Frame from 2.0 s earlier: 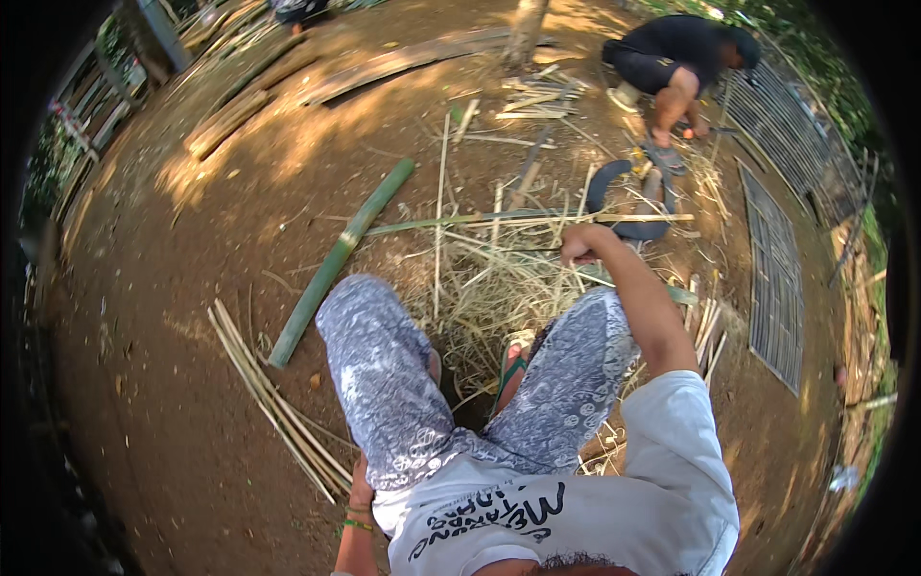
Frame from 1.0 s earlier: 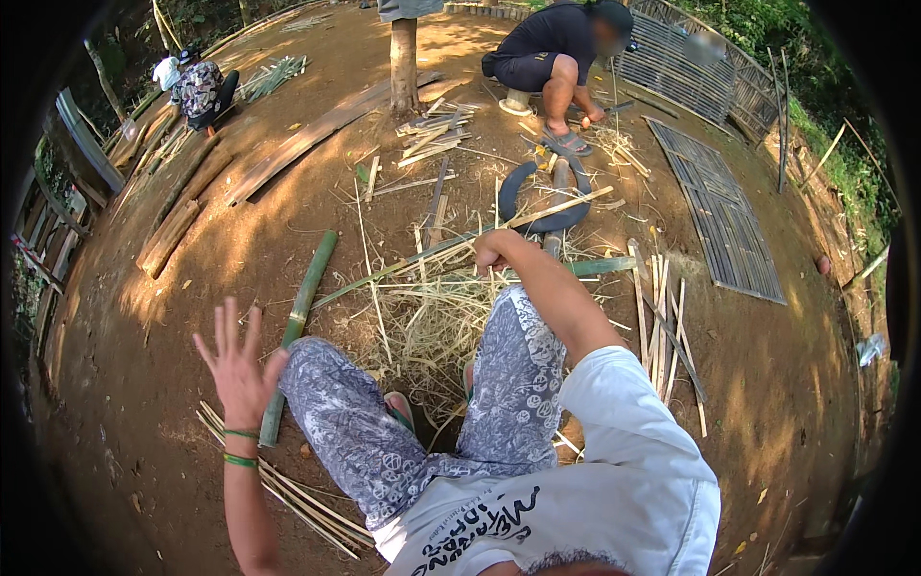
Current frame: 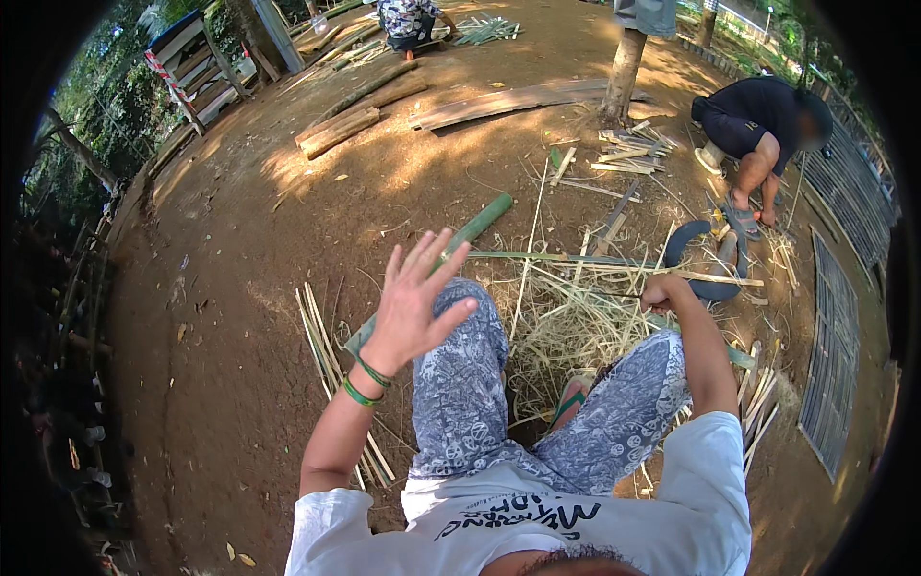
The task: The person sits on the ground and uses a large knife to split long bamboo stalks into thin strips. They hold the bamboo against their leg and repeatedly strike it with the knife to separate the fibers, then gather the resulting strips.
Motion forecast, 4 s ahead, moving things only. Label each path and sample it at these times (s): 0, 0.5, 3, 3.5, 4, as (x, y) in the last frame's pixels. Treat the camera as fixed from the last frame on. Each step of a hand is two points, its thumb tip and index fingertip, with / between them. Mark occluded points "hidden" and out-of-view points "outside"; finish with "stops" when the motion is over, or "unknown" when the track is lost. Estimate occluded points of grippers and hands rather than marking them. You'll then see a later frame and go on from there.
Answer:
left hand: (471, 301)/(461, 245) (491, 360)/(481, 317) unknown

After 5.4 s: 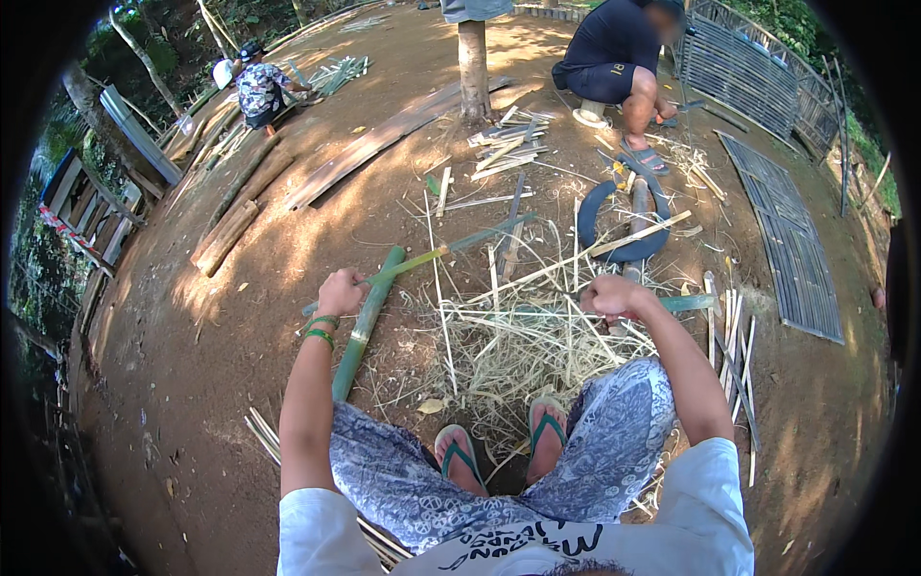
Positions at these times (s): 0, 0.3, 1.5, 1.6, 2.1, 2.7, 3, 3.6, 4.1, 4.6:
large knife with reddish handle: (567, 295) (530, 249) (516, 193) (515, 192) (515, 192) (518, 191) (515, 194) (509, 219) (507, 229) (496, 242)
long green-backed bamboo strip: (439, 252) (449, 224) (500, 275) (499, 273) (500, 276) (501, 278) (498, 281) (479, 363) (469, 365) (458, 374)
left hand: (365, 290)/(359, 287) (387, 301)/(385, 305) (491, 411)/(490, 409) (491, 411)/(489, 410) (492, 416)/(488, 415) (494, 417)/(491, 416) (494, 419)/(495, 418) (478, 419)/(490, 424) (471, 421)/(488, 425) (455, 438)/(473, 435)
right hand: (588, 308)/(591, 310) (553, 275)/(566, 281) (504, 255)/(515, 238) (503, 253)/(514, 237) (497, 252)/(511, 238) (501, 250)/(513, 236) (504, 251)/(513, 239) (507, 267)/(515, 260) (508, 271)/(515, 266) (505, 286)/(516, 279)

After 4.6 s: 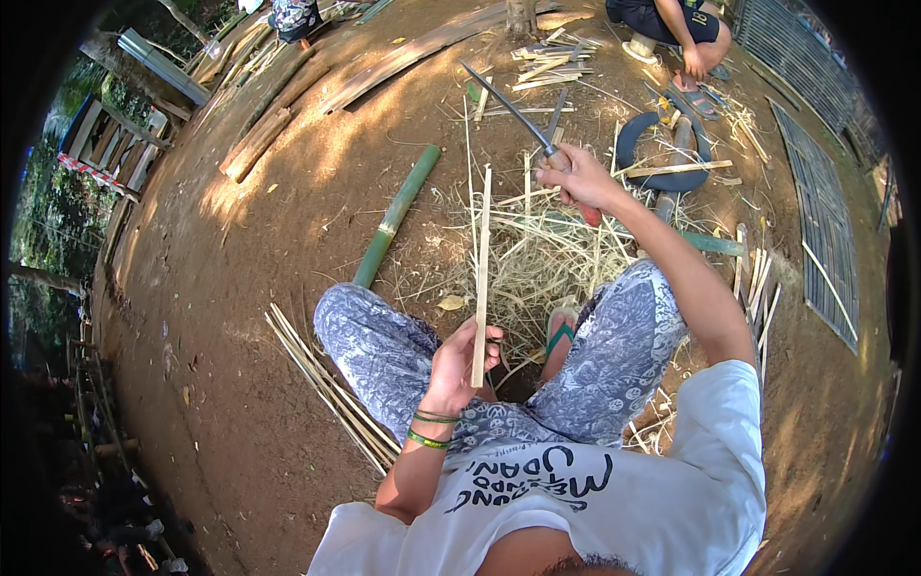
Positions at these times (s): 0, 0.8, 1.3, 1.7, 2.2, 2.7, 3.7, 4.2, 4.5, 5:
large knife with reddish handle: (534, 132) (456, 227) (454, 246) (449, 234) (465, 222) (432, 221) (483, 223) (430, 236) (447, 218) (461, 235)
long green-backed bamboo strip: (484, 252) (432, 189) (426, 214) (427, 198) (430, 185) (418, 193) stops
left hand: (472, 325)/(491, 325) (320, 221)/(377, 213) (278, 230)/(348, 244) (278, 248)/(354, 250) (290, 234)/(364, 241) (288, 233)/(357, 241) (289, 221)/(334, 244) (295, 231)/(338, 255) (313, 246)/(356, 270) (315, 236)/(361, 258)
right hand: (539, 175)/(551, 171) (451, 264)/(474, 276) (452, 293)/(466, 289) (450, 267)/(466, 283) (467, 259)/(483, 277) (442, 255)/(462, 275) (487, 251)/(482, 271) (446, 269)/(453, 280) (451, 254)/(465, 271) (474, 272)/(484, 280)

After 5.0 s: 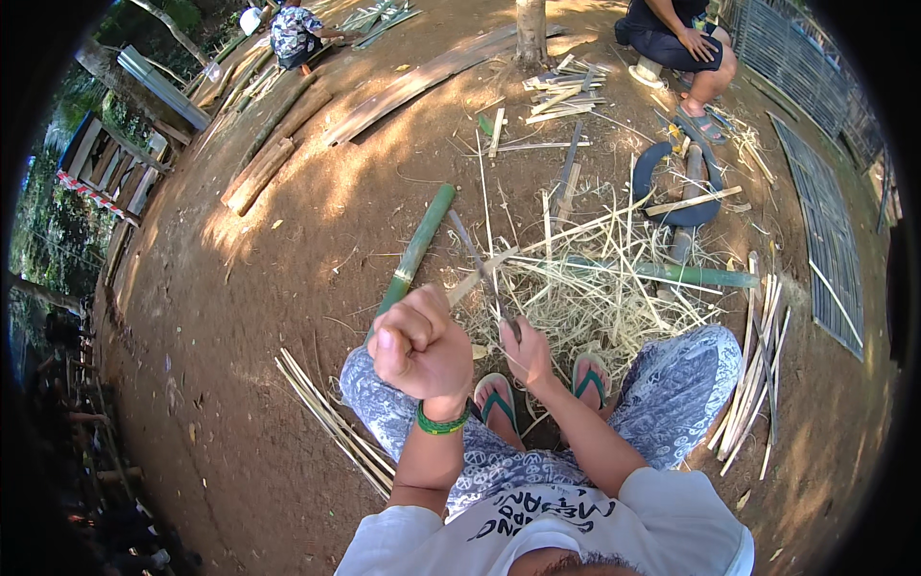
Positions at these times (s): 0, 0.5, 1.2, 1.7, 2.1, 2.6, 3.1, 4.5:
large knife with reddish handle: (489, 288) (475, 301) (514, 277) (493, 285) (504, 272) (488, 286) (541, 280) (472, 291)
long green-backed bamboo strip: (473, 278) (474, 284) (496, 257) (494, 267) (495, 261) (488, 268) (469, 265) (501, 282)
left hand: (366, 336)/(414, 351) (327, 303)/(380, 332) (374, 279)/(419, 312) (377, 307)/(422, 333) (367, 301)/(411, 329) (361, 319)/(405, 341) (305, 278)/(349, 308) (327, 295)/(386, 272)
right hand: (504, 328)/(513, 333) (489, 348)/(493, 356) (517, 313)/(514, 328) (512, 321)/(510, 337) (514, 303)/(515, 322) (508, 324)/(507, 337) (547, 304)/(536, 333) (498, 326)/(495, 345)

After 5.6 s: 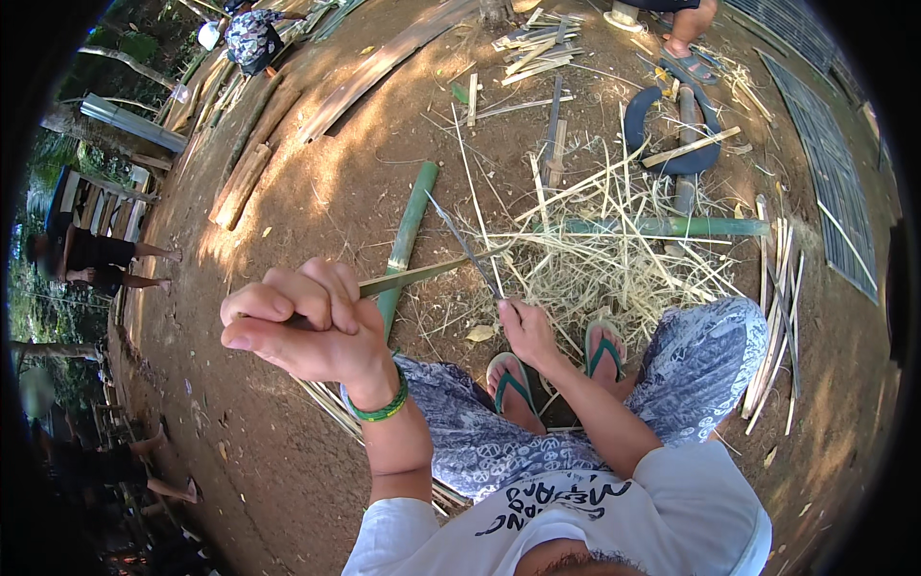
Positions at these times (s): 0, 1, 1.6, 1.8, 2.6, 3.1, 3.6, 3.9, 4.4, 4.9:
large knife with reddish handle: (481, 271) (516, 262) (473, 274) (447, 292) (474, 296) (455, 293) (487, 288) (458, 289) (472, 285) (473, 277)
long green-backed bamboo strip: (449, 265) (435, 252) (453, 291) (451, 290) (454, 290) (463, 293) (474, 282) (463, 277) (472, 275) (472, 268)
left hand: (216, 348)/(278, 303) (179, 315)/(243, 264) (236, 389)/(307, 362) (235, 388)/(305, 359) (251, 384)/(324, 350) (257, 390)/(332, 355) (252, 374)/(322, 337) (242, 354)/(315, 317) (245, 347)/(324, 313) (246, 343)/(321, 306)
right hand: (506, 297)/(509, 317) (523, 281)/(526, 304) (494, 318)/(506, 331) (484, 331)/(497, 337) (499, 329)/(512, 334) (487, 344)/(498, 348) (501, 330)/(508, 340) (481, 340)/(492, 346) (488, 335)/(498, 343) (489, 326)/(496, 339)

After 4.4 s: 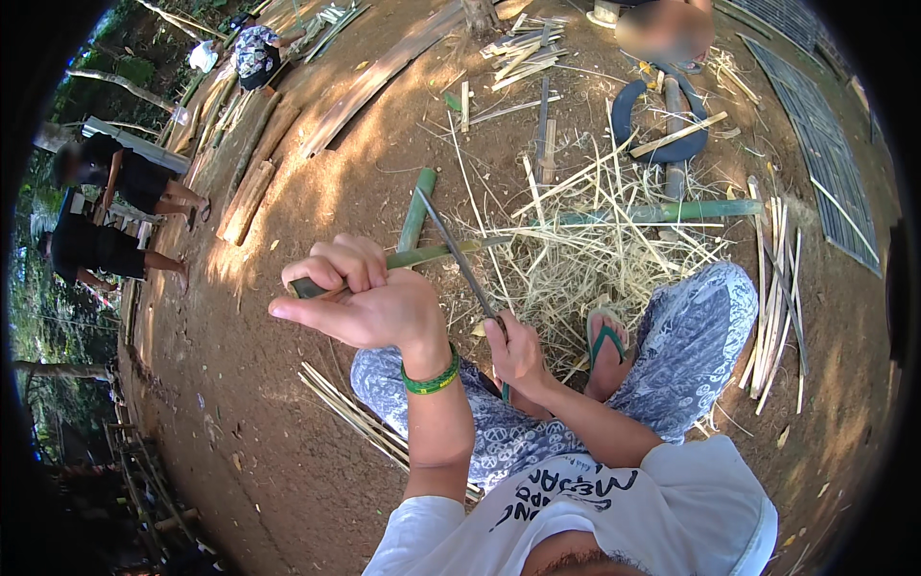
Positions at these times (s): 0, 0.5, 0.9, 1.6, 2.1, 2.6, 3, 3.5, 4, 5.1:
large knife with reddish handle: (469, 276) (471, 270) (491, 261) (512, 269) (508, 257) (424, 312) (447, 357) (509, 301) (481, 307) (519, 194)
long green-backed bamboo strip: (455, 248) (456, 243) (459, 239) (476, 217) (460, 238) (458, 277) (466, 292) (468, 295) (462, 287) (472, 315)
left hand: (264, 315)/(332, 287) (265, 314)/(329, 281) (257, 308)/(326, 278) (235, 303)/(310, 268) (188, 322)/(265, 315) (234, 385)/(315, 385) (296, 453)/(358, 454) (325, 485)/(375, 478) (322, 494)/(365, 485) (420, 551)/(441, 510)
right hand: (487, 322)/(498, 331) (488, 314)/(496, 327) (497, 294)/(505, 309) (514, 278)/(514, 298) (515, 277)/(515, 301) (479, 349)/(490, 357) (506, 370)/(520, 375) (521, 333)/(533, 339) (511, 335)/(528, 346) (480, 243)/(493, 247)

